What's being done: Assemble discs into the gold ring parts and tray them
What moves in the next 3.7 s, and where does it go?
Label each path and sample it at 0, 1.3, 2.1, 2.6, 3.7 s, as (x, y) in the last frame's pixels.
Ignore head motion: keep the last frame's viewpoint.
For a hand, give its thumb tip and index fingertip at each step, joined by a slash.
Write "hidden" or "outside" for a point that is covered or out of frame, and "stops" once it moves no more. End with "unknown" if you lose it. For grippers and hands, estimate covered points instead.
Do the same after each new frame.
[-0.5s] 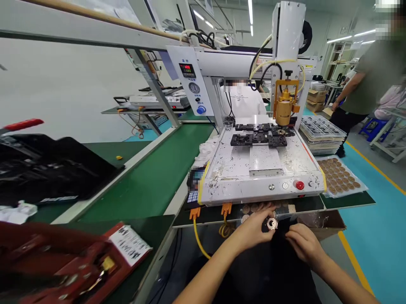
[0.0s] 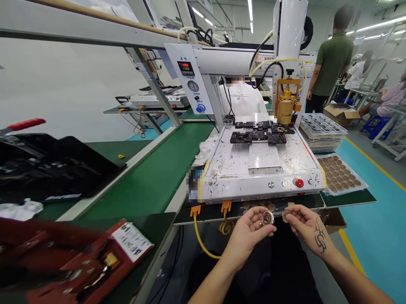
gold ring part: (267, 219) (255, 245) (257, 243) (251, 241) (186, 290)
small brown disc: (286, 216) (254, 246) (256, 243) (250, 241) (182, 294)
left hand: (274, 227)/(267, 213) (258, 242)/(265, 226) (267, 246)/(269, 230) (259, 244)/(254, 215) (177, 273)/(179, 257)
right hand: (286, 215)/(284, 213) (267, 236)/(273, 244) (268, 237)/(275, 246) (261, 239)/(261, 242) (226, 260)/(207, 251)

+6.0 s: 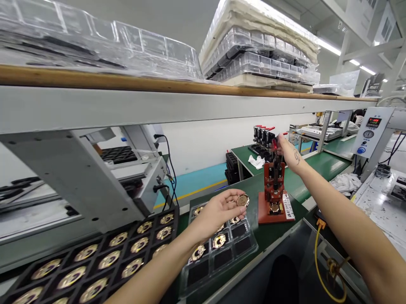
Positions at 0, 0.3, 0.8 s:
gold ring part with fitted disc: (243, 201) (246, 210) (281, 233)
red-handled toggle press lever: (278, 142) (278, 177) (281, 179)
left hand: (246, 208)/(243, 195) (252, 221)/(249, 204) (285, 244)/(291, 227)
right hand: (283, 136)/(273, 145) (284, 180)/(273, 177) (291, 229)/(281, 227)

